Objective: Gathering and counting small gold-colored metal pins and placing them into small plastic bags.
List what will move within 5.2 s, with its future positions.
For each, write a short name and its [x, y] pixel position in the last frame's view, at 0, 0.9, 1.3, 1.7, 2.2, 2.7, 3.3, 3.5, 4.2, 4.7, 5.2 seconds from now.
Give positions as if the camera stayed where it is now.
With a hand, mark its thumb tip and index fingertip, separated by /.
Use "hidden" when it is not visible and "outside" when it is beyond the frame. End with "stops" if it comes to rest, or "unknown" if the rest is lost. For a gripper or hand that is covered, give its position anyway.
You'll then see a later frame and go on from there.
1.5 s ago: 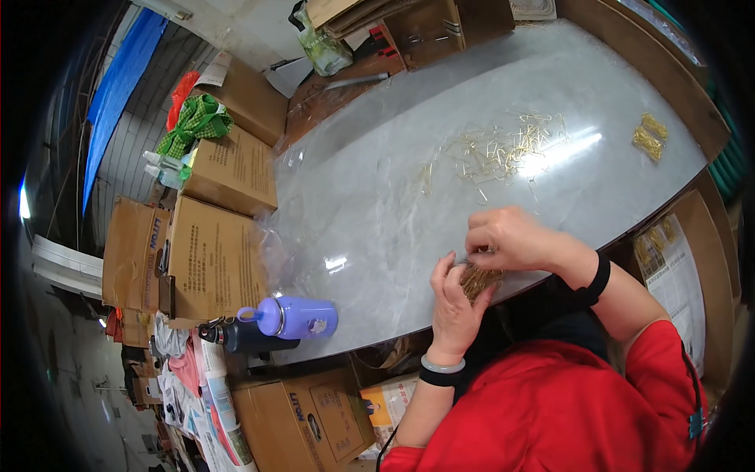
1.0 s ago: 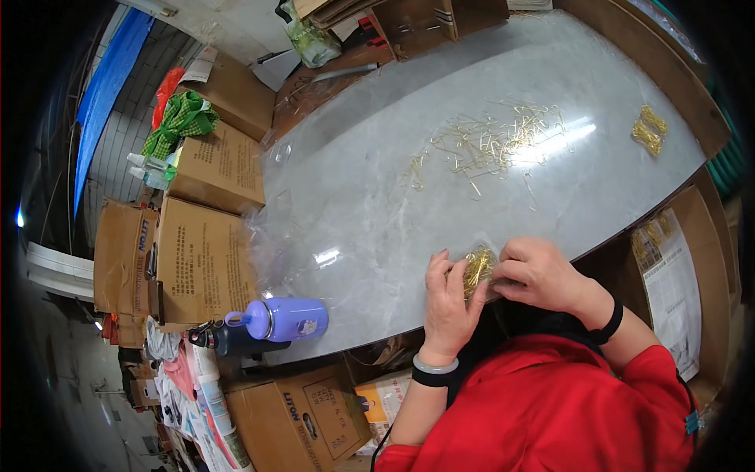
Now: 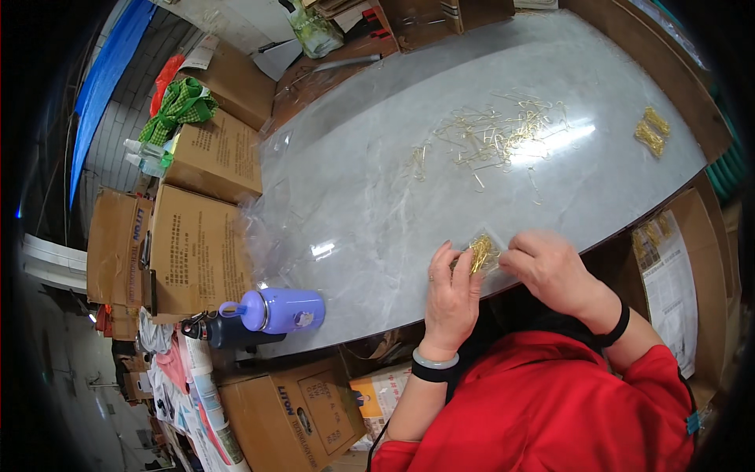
clear plastic pack of gold pins: [480, 254] [478, 259] [479, 240] [478, 252] [481, 257] [488, 253] [485, 262] [486, 262] [477, 257] [481, 268] [480, 276]
left hand: [479, 272]/[470, 250] [487, 274]/[473, 251] [471, 272]/[431, 250] [498, 266]/[457, 238] [499, 268]/[462, 237] [498, 272]/[467, 239] [498, 271]/[466, 239] [498, 273]/[468, 244] [487, 268]/[456, 238] [487, 283]/[452, 242] [489, 291]/[447, 239]
right hand: [509, 269]/[510, 265] [501, 241]/[481, 220] [516, 237]/[517, 232] [509, 239]/[511, 238] [498, 243]/[500, 238] [493, 224]/[497, 222] [486, 238]/[483, 234] [505, 226]/[504, 216] [498, 254]/[497, 239] [492, 282]/[486, 239] [487, 294]/[482, 258]

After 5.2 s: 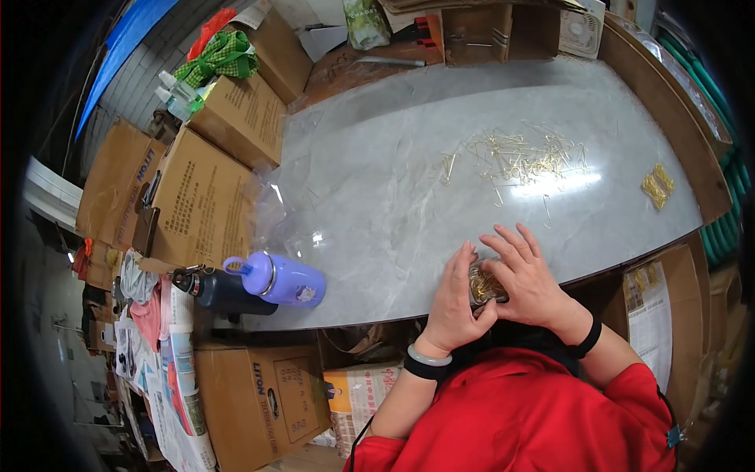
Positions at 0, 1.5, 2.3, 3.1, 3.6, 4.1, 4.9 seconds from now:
clear plastic pack of gold pins: [485, 283] [506, 267] [498, 264] [485, 265] [489, 269] [484, 273] [499, 262]
left hand: [490, 300]/[464, 241] [504, 287]/[486, 246] [490, 280]/[476, 240] [474, 293]/[447, 232] [470, 291]/[435, 232] [461, 284]/[429, 232] [498, 283]/[489, 249]
right hand: [486, 302]/[489, 267] [510, 293]/[509, 243] [502, 296]/[496, 242] [480, 277]/[494, 247] [482, 279]/[488, 258] [492, 292]/[486, 258] [540, 210]/[540, 169]

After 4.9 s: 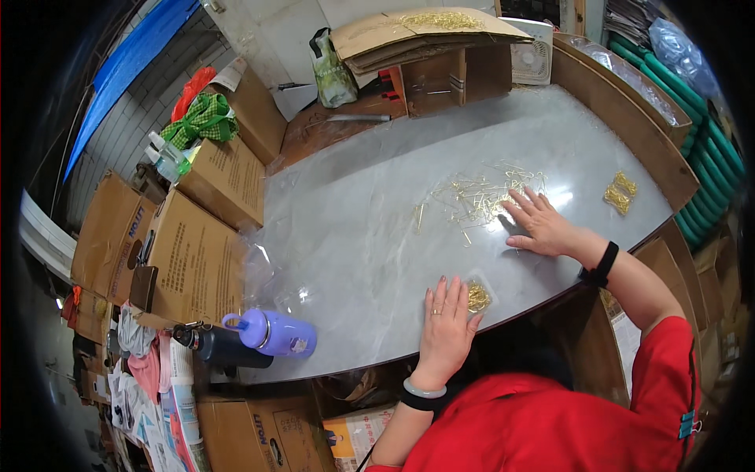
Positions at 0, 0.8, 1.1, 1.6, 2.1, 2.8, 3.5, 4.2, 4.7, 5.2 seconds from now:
clear plastic pack of gold pins: [474, 296] [413, 289] stops
small bunch of gold pins: [517, 196] [490, 257] [491, 269] [490, 270] [474, 278] [491, 290] [483, 297] [458, 305] [456, 303] [482, 294]
left hand: [477, 315]/[464, 286] [475, 333]/[469, 314] [481, 309]/[475, 288] [471, 298]/[463, 283] [488, 313]/[460, 272] [488, 310]/[480, 273] [480, 315]/[472, 275] [461, 308]/[438, 271] [456, 323]/[448, 287] [467, 316]/[467, 284]
right hand: [508, 243]/[505, 204] [488, 302]/[484, 263] [499, 292]/[493, 271] [503, 286]/[502, 267] [502, 305]/[494, 285] [497, 305]/[498, 269] [497, 298]/[484, 279] [476, 314]/[467, 295] [485, 313]/[468, 296] [503, 310]/[495, 278]

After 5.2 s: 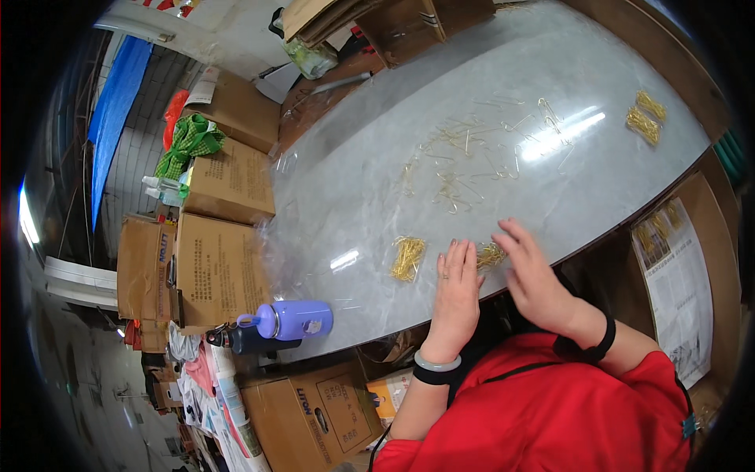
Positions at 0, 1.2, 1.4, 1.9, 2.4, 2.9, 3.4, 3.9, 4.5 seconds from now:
clear plastic pack of gold pins: [407, 258] [407, 258] [406, 255] [450, 342] [467, 318] [462, 352] [439, 284] [453, 274] [464, 266]
small bunch of gold pins: [490, 254] [468, 267] [467, 264] [468, 266] [468, 308] hidden hidden hidden hidden
left hand: [478, 277]/[472, 243] [389, 280]/[401, 281] [395, 269]/[405, 273] [428, 350]/[438, 348] [453, 313]/[466, 314] [451, 346]/[459, 349] [431, 281]/[419, 272] [463, 303]/[440, 274] [461, 284]/[454, 257]
right hand: [514, 270]/[498, 236] [497, 268]/[478, 254] [497, 265]/[478, 253] [499, 265]/[479, 255] [497, 305]/[474, 298] [493, 345]/[477, 341] [470, 274]/[462, 269] [496, 289]/[480, 257] [490, 266]/[490, 256]

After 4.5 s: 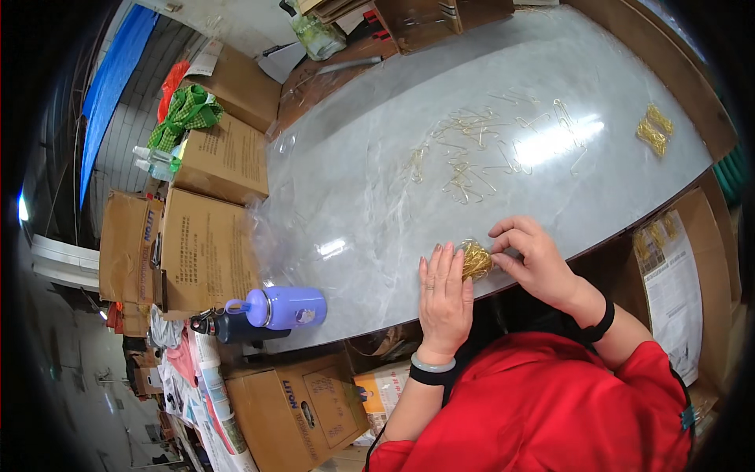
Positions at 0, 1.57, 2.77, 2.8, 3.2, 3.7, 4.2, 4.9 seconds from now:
clear plastic pack of gold pins: [474, 260] [473, 260] [467, 261] [466, 260] [460, 265] [473, 268] [572, 202] [644, 149]
left hand: [465, 279]/[460, 250] [468, 282]/[465, 255] [467, 280]/[459, 255] [466, 280]/[459, 254] [467, 306]/[415, 250] [411, 324]/[394, 248] [439, 290]/[420, 252] [440, 281]/[430, 258]
right hand: [496, 261]/[498, 251] [497, 291]/[489, 255] [495, 285]/[482, 259] [494, 287]/[480, 261] [480, 304]/[474, 259] [476, 285]/[468, 251] [557, 223]/[572, 188] [586, 152]/[603, 113]

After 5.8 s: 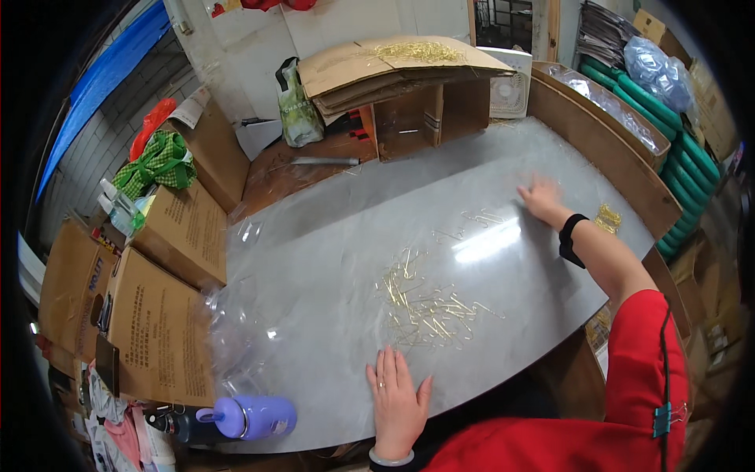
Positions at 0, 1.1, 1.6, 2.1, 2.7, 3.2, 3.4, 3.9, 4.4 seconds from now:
pile of loose gold pins: [428, 301] [427, 341] [414, 347] [411, 365] [445, 374] [441, 374] [438, 376] [448, 370] [440, 373]
left hand: [430, 380]/[397, 354] [426, 372]/[371, 350] [440, 372]/[384, 341] [434, 370]/[385, 344] [451, 380]/[432, 343] [440, 377]/[414, 366] [445, 375]/[412, 358] [452, 377]/[422, 344] [438, 374]/[415, 346]
right hand: [518, 189]/[533, 178] [466, 341]/[466, 291] [408, 310]/[394, 281] [435, 363]/[400, 333] [464, 367]/[447, 353] [379, 341]/[356, 342] [436, 345]/[407, 352] [479, 362]/[472, 353] [451, 369]/[433, 352]

